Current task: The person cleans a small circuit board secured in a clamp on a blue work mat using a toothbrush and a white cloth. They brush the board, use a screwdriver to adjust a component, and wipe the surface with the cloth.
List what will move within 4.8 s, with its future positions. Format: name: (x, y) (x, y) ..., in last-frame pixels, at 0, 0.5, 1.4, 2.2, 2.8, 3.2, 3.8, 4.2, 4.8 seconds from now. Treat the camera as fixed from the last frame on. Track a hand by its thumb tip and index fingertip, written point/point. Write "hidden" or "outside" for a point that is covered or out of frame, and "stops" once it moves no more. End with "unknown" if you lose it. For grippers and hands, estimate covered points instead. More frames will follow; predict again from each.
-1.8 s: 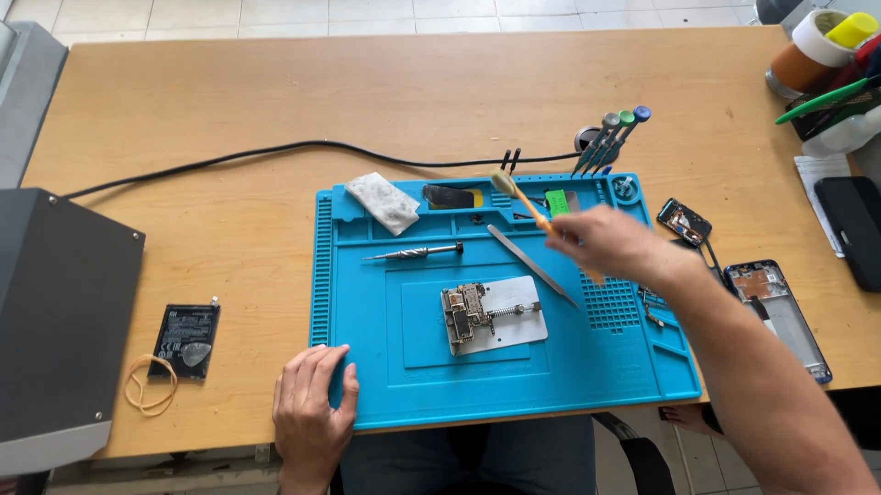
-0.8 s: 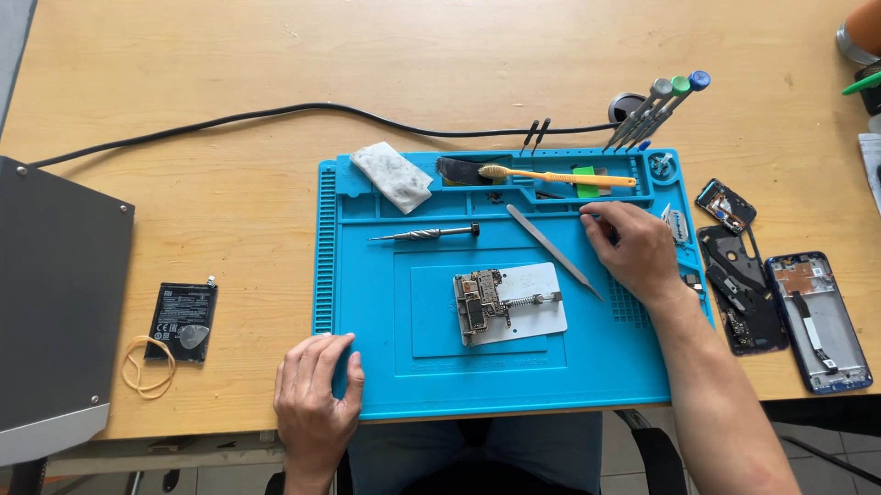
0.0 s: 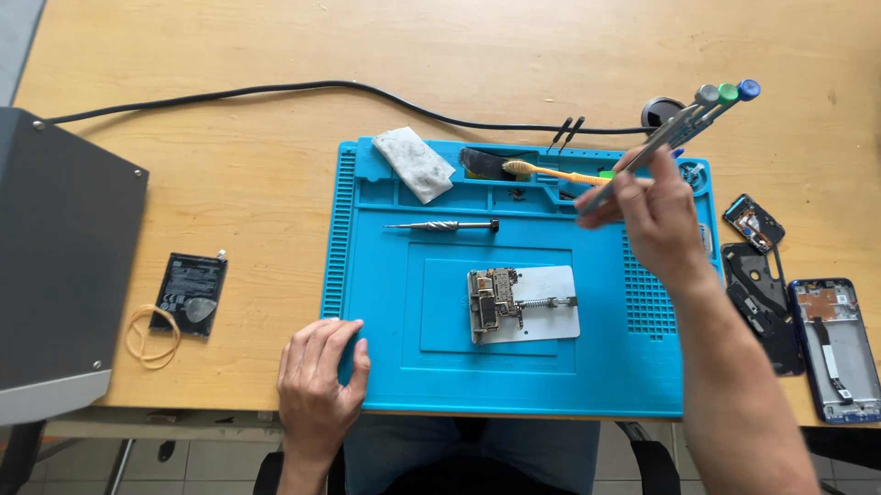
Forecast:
metal tweezers: (636, 162) (571, 179) (569, 179) (433, 207) (342, 226) (350, 243) (352, 251) stops
white cloth: (413, 164) (413, 164) (413, 164) (413, 164) (413, 164) (413, 164) (425, 165) (565, 340) (574, 346)
metal circuit board clamp: (523, 304) (523, 304) (523, 304) (523, 304) (523, 302) (518, 321) (512, 313) stops
left hand: (362, 341)/(361, 327) (360, 337)/(360, 325) (361, 337)/(361, 325) (420, 356)/(402, 314) (339, 269)/(332, 262) (346, 278)/(342, 264) (413, 155)/(405, 158) (556, 327)/(563, 317) (557, 330)/(552, 332)
right hand: (612, 182)/(609, 180) (537, 190)/(553, 178) (535, 187)/(550, 175) (520, 304)/(516, 299) (554, 314)/(553, 297) (547, 331)/(548, 319) (590, 303)/(580, 293) (609, 306)/(595, 301) (603, 319)/(589, 313)

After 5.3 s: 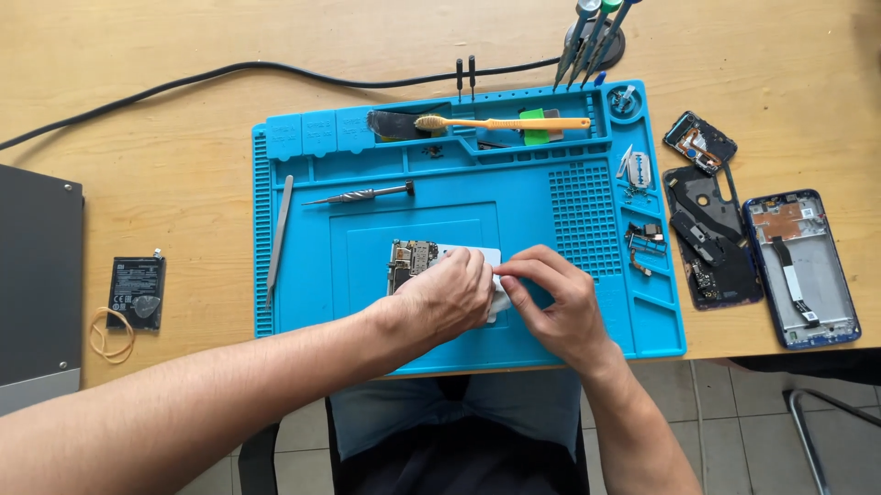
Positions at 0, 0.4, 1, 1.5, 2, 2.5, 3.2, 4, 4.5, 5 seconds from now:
white cloth: (496, 294) (500, 289) (491, 285) (439, 265) (402, 266) (350, 266) (329, 293) (338, 293) (232, 315) (118, 339)
small circuit board: (413, 260) (413, 260) (413, 260) (413, 260) (413, 260) (413, 260) (413, 260) (476, 216) stops
metal circuit board clamp: (445, 272) (445, 272) (445, 272) (445, 272) (445, 272) (445, 272) (445, 272) (445, 272) (448, 281) (406, 257)
left hand: (465, 294)/(460, 286) (470, 297)/(461, 291) (474, 286)/(476, 282) (478, 282)/(478, 284) (479, 286)/(478, 287) (344, 253)/(352, 247) (314, 281)/(344, 285) (325, 283)/(351, 288) (362, 294)/(346, 297) (139, 314)/(128, 312)
right hand: (502, 277)/(493, 274) (513, 272)/(503, 270) (514, 263)/(505, 259) (512, 264)/(504, 258) (516, 262)/(507, 259) (490, 273)/(483, 264) (444, 289)/(441, 270) (477, 255)/(485, 179) (495, 294)/(490, 275) (455, 257)/(455, 245)

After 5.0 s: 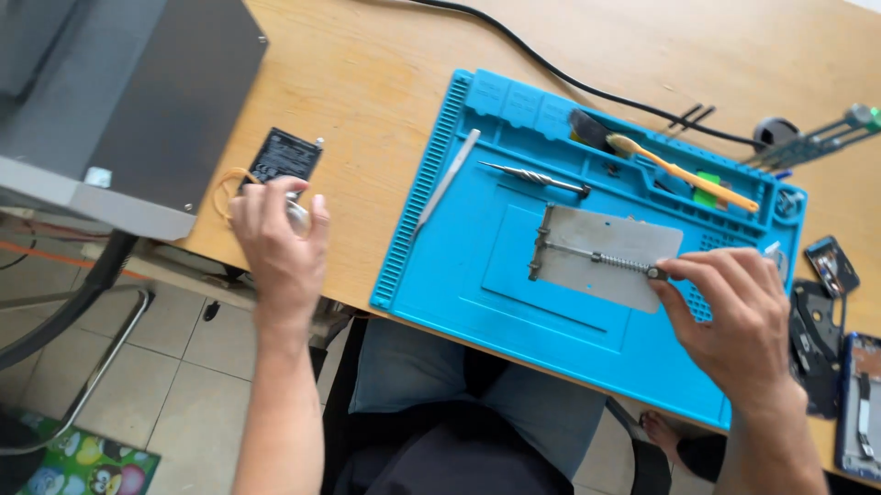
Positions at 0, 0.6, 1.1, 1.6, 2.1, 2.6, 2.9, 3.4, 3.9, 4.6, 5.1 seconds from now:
white cloth: (296, 212) (276, 184) (264, 183) (263, 195) (368, 202) (492, 210) (578, 216) (581, 221) hidden hidden hidden
small circuit board: (636, 242) (636, 242) (636, 242) (636, 242) (598, 242) (613, 241) (616, 274) (621, 276) (614, 277) (593, 216) (580, 226)
metal circuit board clamp: (603, 257) (345, 73) (321, 80) stops
left hand: (324, 197)/(311, 190) (294, 187)/(279, 157) (292, 181)/(274, 152) (311, 188)/(268, 155) (523, 226)/(516, 225) (592, 271)/(625, 185) (598, 281)/(623, 230) (591, 261)/(616, 241) (593, 251)/(615, 242) (575, 212)/(583, 180) (523, 144)/(509, 135)
right hand: (650, 276)/(660, 267) (388, 91)/(393, 81) (386, 115)/(382, 86) (633, 273)/(673, 212) (594, 275)/(621, 194) (611, 289)/(660, 230) (655, 310)/(664, 279) (661, 318)/(671, 288) (623, 309)/(640, 288) (621, 247)/(646, 207) (585, 261)/(605, 195)

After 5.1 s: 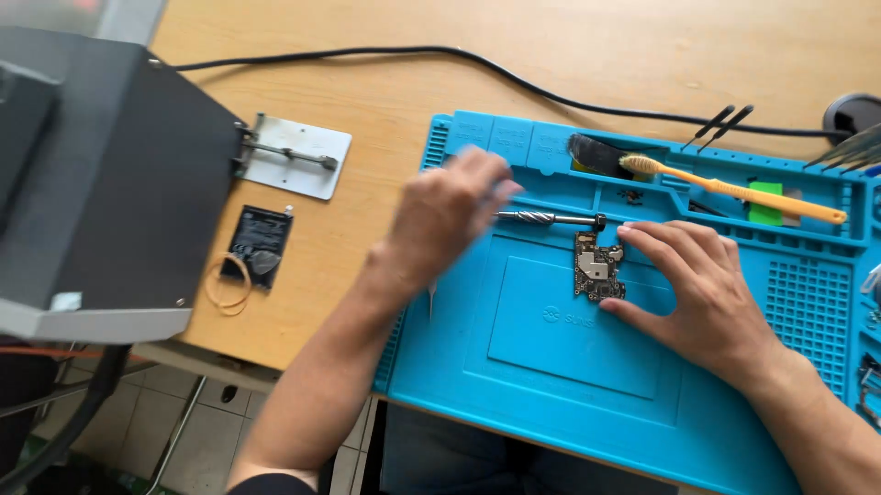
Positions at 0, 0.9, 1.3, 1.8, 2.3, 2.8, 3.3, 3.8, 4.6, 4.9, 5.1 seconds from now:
small circuit board: (597, 268) (610, 274) (709, 349) (686, 351) (570, 354) (564, 356) stops
metal circuit board clamp: (293, 155) (373, 191) (595, 343) stops
left hand: (507, 188)/(490, 181) (342, 191)/(353, 188) (561, 330)/(573, 340) (500, 330)/(499, 304) (532, 321)/(540, 310) (532, 320)/(539, 311) (535, 351)/(539, 338) (541, 351)/(551, 308) (553, 395)/(563, 321) stops
right hand: (608, 312)/(617, 232) (616, 310)/(631, 225) (714, 393)/(753, 304) (680, 402)/(759, 334) (582, 398)/(599, 315) (576, 402)/(590, 323) (572, 401)/(589, 327) (571, 402)/(590, 329) (599, 382)/(610, 334) (622, 359)/(604, 348) (620, 359)/(602, 347)

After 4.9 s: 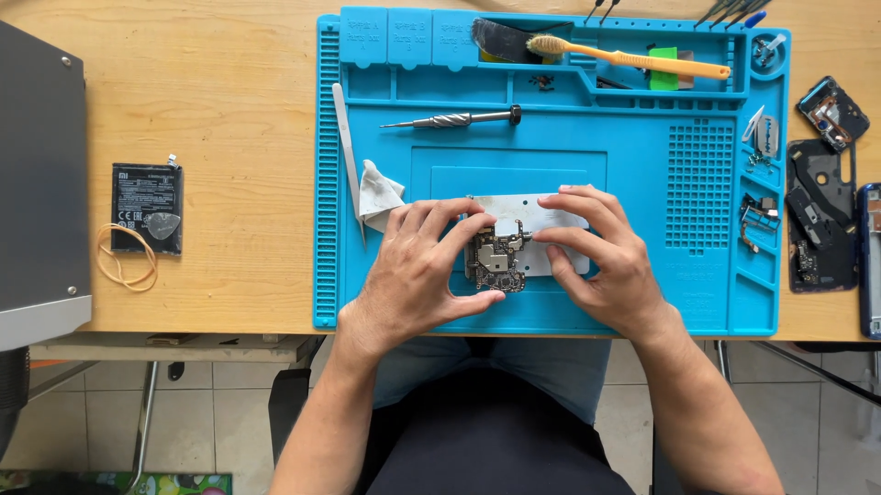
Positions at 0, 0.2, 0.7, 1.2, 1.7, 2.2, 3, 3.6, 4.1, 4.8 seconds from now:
white cloth: (380, 195) (380, 195) (380, 195) (380, 195) (380, 195) (380, 195) (565, 234) (565, 232) (559, 225) (553, 214)
left hand: (492, 292)/(491, 221) (492, 291)/(491, 221) (516, 305)/(517, 220) (523, 292)/(532, 238) (522, 290)/(524, 235) (379, 211)/(379, 193) (565, 239)/(548, 234) (565, 240)/(549, 230) (561, 237)/(547, 227) (560, 233)/(550, 228)
right hand: (549, 245)/(532, 239) (547, 246)/(530, 238) (550, 249)/(530, 237) (556, 255)/(535, 229) (574, 245)/(575, 234) (572, 241)/(563, 236) (577, 248)/(562, 233) stops

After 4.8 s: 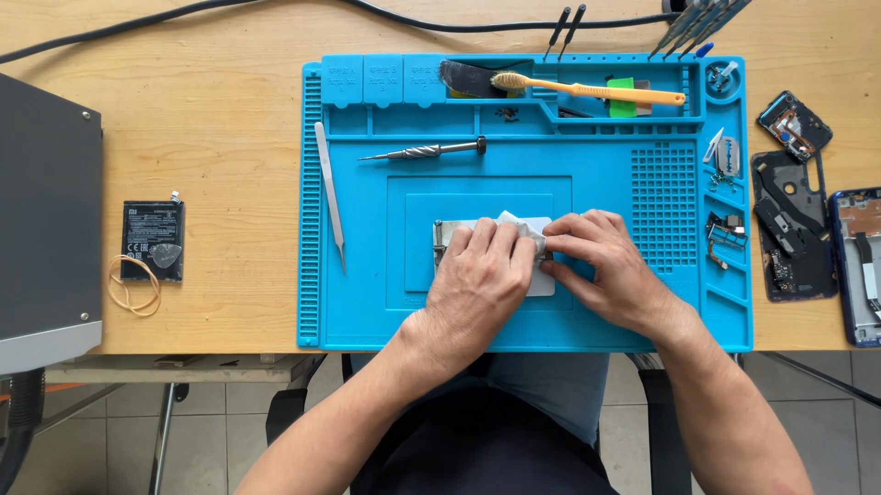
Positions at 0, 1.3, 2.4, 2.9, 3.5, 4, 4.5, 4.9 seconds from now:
white cloth: (523, 235) (542, 242) (503, 258) (513, 269) (516, 257) (509, 238) (505, 248) (514, 247)
left hand: (528, 253)/(518, 248) (529, 257)/(532, 229) (352, 249)/(349, 224) (340, 250)/(354, 237) (325, 253)/(346, 236) (333, 246)/(331, 219) stops
right hand: (544, 266)/(530, 249) (555, 253)/(551, 236) (534, 265)/(539, 264) (538, 266)/(532, 253) (550, 265)/(549, 263) (538, 263)/(532, 251) (547, 264)/(516, 261) (568, 265)/(518, 257)

